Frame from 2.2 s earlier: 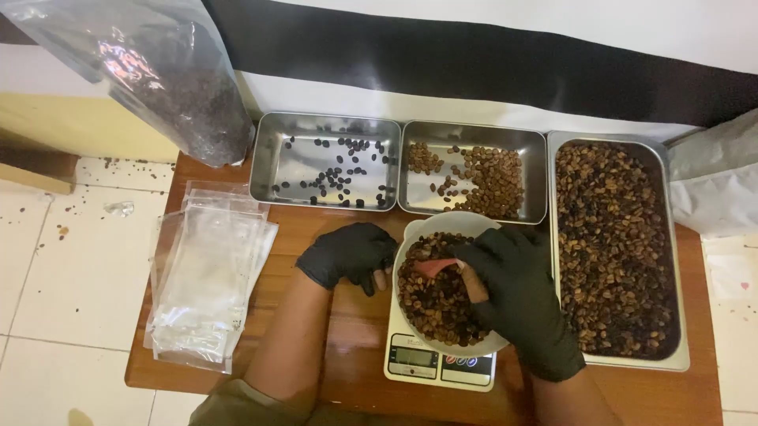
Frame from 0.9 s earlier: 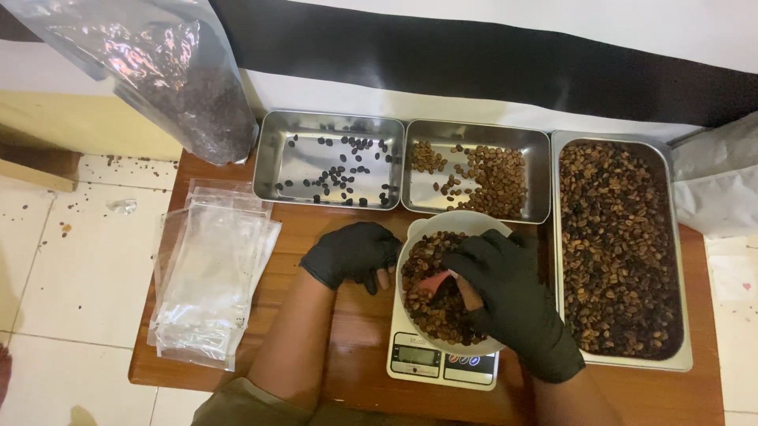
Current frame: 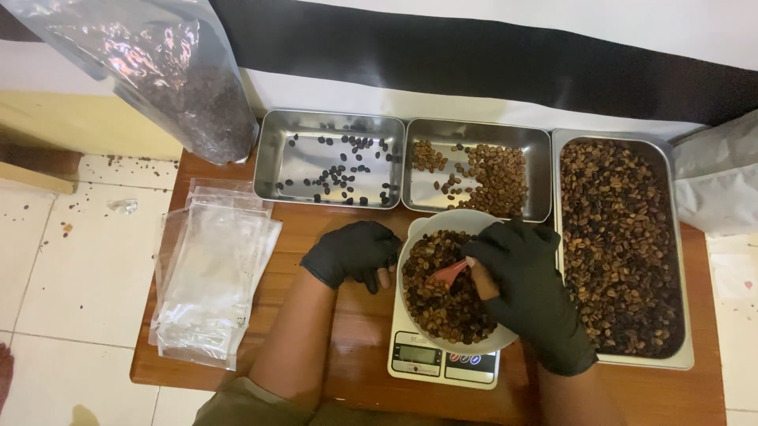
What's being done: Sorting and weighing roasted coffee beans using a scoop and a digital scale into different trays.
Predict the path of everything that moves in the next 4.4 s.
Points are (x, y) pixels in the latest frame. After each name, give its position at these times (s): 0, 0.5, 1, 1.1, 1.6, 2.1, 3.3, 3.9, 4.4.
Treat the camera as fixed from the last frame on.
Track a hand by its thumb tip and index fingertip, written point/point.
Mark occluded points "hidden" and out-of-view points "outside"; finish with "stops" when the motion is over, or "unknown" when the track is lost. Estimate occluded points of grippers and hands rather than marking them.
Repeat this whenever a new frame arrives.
small red plastic scoop: (450, 272) (461, 272) (521, 233) (523, 228) (545, 180) (477, 227) (477, 257) (479, 266) (477, 265)
left hand: (397, 261)/(393, 272) (370, 289)/(386, 271) (387, 278)/(390, 276) (392, 262)/(389, 274) (394, 257)/(391, 273) (371, 284)/(382, 274) (397, 251)/(390, 273) (396, 284)/(394, 280) (397, 279)/(394, 279)
right hand: (467, 264)/(465, 259) (484, 254)/(478, 260) (558, 219)/(550, 227) (565, 218)/(555, 223) (596, 194)/(586, 191) (517, 245)/(509, 219) (513, 247)/(499, 240) (516, 243)/(492, 235) (502, 260)/(493, 242)

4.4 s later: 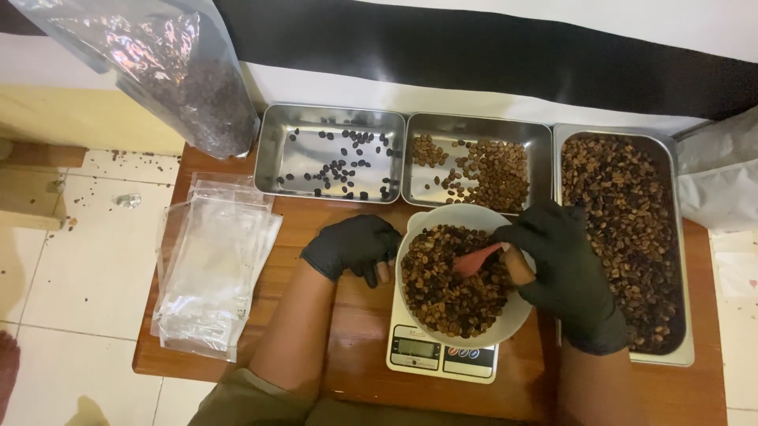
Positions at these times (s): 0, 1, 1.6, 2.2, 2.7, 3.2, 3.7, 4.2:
small red plastic scoop: (475, 260) (469, 270) (467, 265) (468, 277) (470, 275) (473, 276) (474, 279) (480, 287)
left hand: (395, 273)/(392, 273) (379, 284)/(389, 260) (405, 271)/(400, 271) (375, 279)/(386, 265) (380, 297)/(384, 266) stops
right hand: (500, 255)/(491, 237) (495, 257)/(489, 234) (486, 259)/(486, 237) (491, 265)/(476, 248) (502, 264)/(485, 248) (492, 264)/(492, 243) (495, 270)/(487, 253) (507, 250)/(487, 246)

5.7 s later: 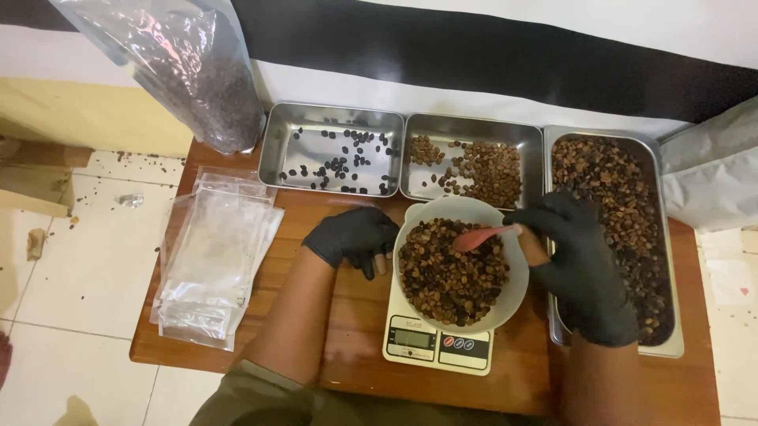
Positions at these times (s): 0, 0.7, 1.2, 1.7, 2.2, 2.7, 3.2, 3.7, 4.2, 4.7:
small red plastic scoop: (477, 238) (457, 275) (445, 280) (444, 275) (442, 284) (453, 276) (449, 288) (465, 282) (454, 298) (462, 309)
left hand: (393, 262)/(393, 265) (395, 263)/(390, 262) (388, 250)/(384, 260) (395, 239)/(387, 257) (396, 242)/(388, 260) (393, 258)/(390, 263) (393, 252)/(391, 262) (394, 250)/(391, 261) (391, 239)/(389, 258) (392, 242)/(386, 258)
right hand: (512, 230)/(510, 211) (496, 260)/(487, 247) (468, 268)/(465, 267) (473, 264)/(460, 260) (469, 269)/(463, 266) (481, 268)/(466, 246) (475, 276)/(469, 249) (488, 267)/(481, 259) (488, 289)/(475, 283) (495, 299)/(490, 306)

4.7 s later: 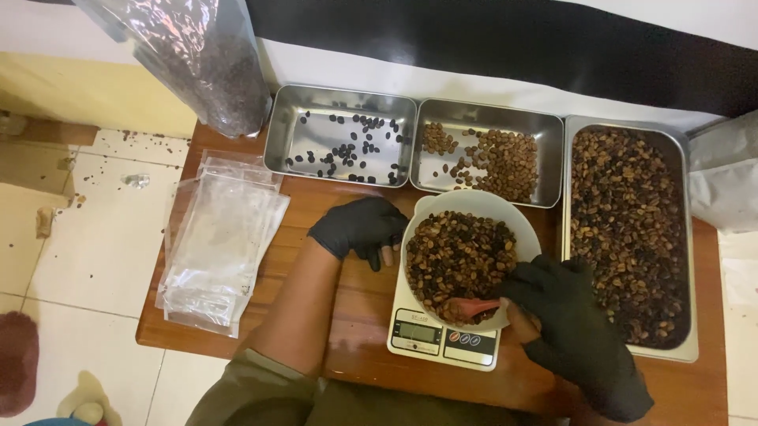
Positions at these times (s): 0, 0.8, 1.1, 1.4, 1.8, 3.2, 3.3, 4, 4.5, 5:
small red plastic scoop: (473, 306) (488, 277) (489, 276) (508, 257) (558, 153) (450, 224) (448, 224) (457, 227) (475, 231) (537, 158)
left hand: (402, 235)/(395, 252) (399, 235)/(392, 252) (401, 254)/(400, 258) (406, 236)/(395, 256) (394, 247)/(392, 255) (404, 250)/(403, 257) (402, 260)/(403, 262) (408, 250)/(404, 256) (406, 252)/(402, 259) (402, 233)/(397, 252)
right hand: (507, 298)/(501, 305) (526, 263)/(521, 268) (534, 254)/(519, 237) (547, 243)/(540, 247) (603, 173)/(599, 159) (467, 221)/(471, 206) (464, 219)/(469, 208) (477, 215)/(476, 217) (498, 221)/(497, 217) (567, 164)/(570, 164)

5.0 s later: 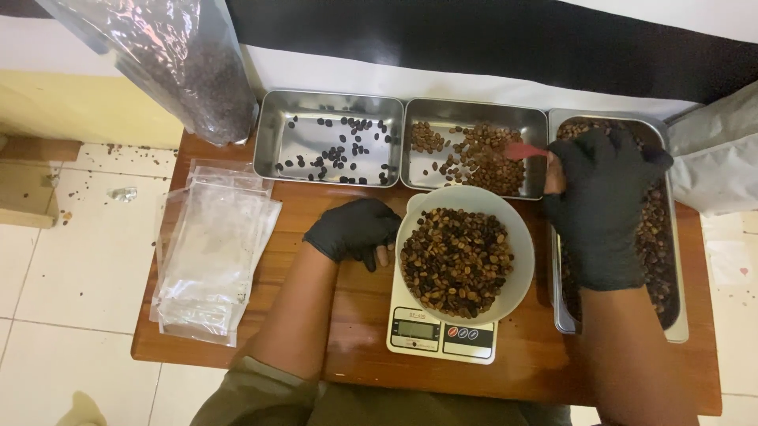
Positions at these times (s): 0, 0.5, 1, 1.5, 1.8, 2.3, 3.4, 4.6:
small red plastic scoop: (522, 151) (471, 214) (461, 233) (455, 230) (452, 236) (450, 240) (534, 163) (473, 211)
left hand: (395, 232)/(391, 251) (397, 271)/(393, 263) (402, 256)/(392, 257) (401, 277)/(396, 261) (404, 244)/(396, 253) (398, 264)/(394, 259) (397, 231)/(393, 251) (399, 253)/(394, 256)
right hand: (552, 156)/(555, 156) (511, 204)/(513, 198) (498, 230)/(484, 210) (491, 233)/(478, 217) (481, 233)/(473, 224) (473, 227)/(476, 230) (575, 177)/(567, 174) (502, 212)/(505, 196)

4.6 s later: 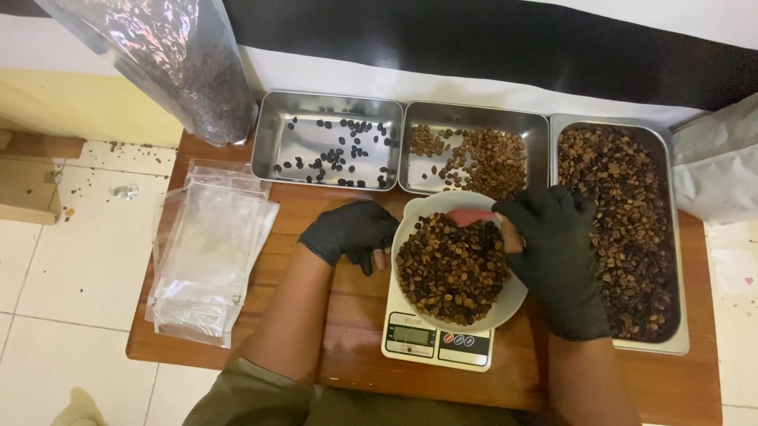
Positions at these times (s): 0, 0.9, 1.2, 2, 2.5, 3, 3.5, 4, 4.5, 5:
small red plastic scoop: (470, 217) (455, 215) (443, 217) (456, 222) (464, 224) (453, 222) (452, 226) (466, 211) (384, 125) (451, 224)
left hand: (394, 258)/(390, 261) (391, 260)/(391, 265) (392, 256)/(391, 261) (395, 242)/(391, 257) (394, 249)/(390, 259) (394, 244)/(390, 259) (390, 286)/(390, 267) (390, 270)/(391, 260) (393, 251)/(390, 258) (392, 256)/(390, 262)
right hand: (499, 219)/(502, 203) (481, 199)/(486, 201) (464, 201)/(463, 199) (481, 209)/(480, 195) (493, 210)/(479, 200) (482, 208)/(469, 199) (478, 204)/(481, 206) (490, 186)/(495, 192) (403, 113)/(410, 117) (483, 209)/(482, 205)

